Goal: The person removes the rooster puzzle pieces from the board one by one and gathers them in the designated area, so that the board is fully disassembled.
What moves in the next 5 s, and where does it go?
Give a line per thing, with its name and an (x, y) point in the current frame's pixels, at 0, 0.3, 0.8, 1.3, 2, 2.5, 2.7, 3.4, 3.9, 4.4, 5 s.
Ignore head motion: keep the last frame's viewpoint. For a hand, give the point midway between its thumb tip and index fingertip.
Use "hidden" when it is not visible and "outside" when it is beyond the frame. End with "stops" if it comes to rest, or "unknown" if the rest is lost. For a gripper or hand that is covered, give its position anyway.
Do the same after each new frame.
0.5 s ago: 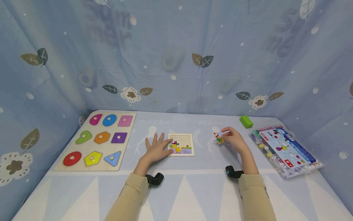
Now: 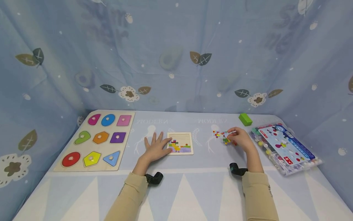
purple, red and yellow jigsaw piece: (174, 143) (174, 143) (174, 143) (174, 143) (174, 143) (174, 143) (174, 143) (174, 143) (174, 142) (174, 142) (182, 140)
right hand: (226, 135) (227, 140) (227, 138) (222, 133) (206, 134) (184, 137) (179, 138) (174, 143) (174, 143) (174, 141) (185, 137)

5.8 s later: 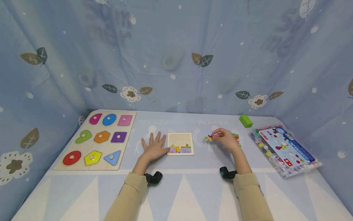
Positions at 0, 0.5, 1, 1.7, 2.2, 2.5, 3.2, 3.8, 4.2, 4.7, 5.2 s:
purple, red and yellow jigsaw piece: (208, 139) (217, 143) stops
lilac and green corner jigsaw piece: (187, 149) (187, 149) (187, 149) (187, 149) (187, 149) (187, 150) (193, 147) (211, 148) (223, 148) (235, 149) (240, 154)
right hand: (211, 137) (219, 142) (220, 141) (199, 144) (187, 150) (186, 149) (194, 143) (212, 144) (224, 143) (235, 146) (239, 152)

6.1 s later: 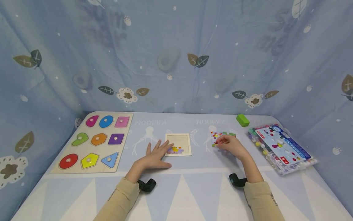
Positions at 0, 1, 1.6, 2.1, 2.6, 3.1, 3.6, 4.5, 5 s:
yellow and lilac jigsaw piece: (178, 150) (178, 150) (177, 149) (183, 146) (205, 144) (221, 148) (226, 152) stops
left hand: (171, 155) (166, 157) (166, 157) (165, 157) (165, 157) (165, 158) (165, 158) (165, 158) (163, 149)
right hand: (216, 143) (181, 150) (179, 151) (184, 145) (206, 144) (222, 148) (227, 153) (221, 140) (201, 139)

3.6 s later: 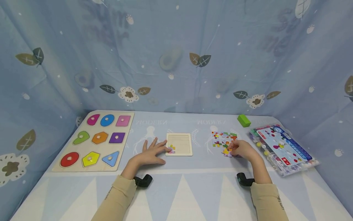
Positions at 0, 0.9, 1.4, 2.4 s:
left hand: (166, 158) (166, 157) (164, 148) (164, 149)
right hand: (228, 153) (222, 140) (202, 139) (171, 148)

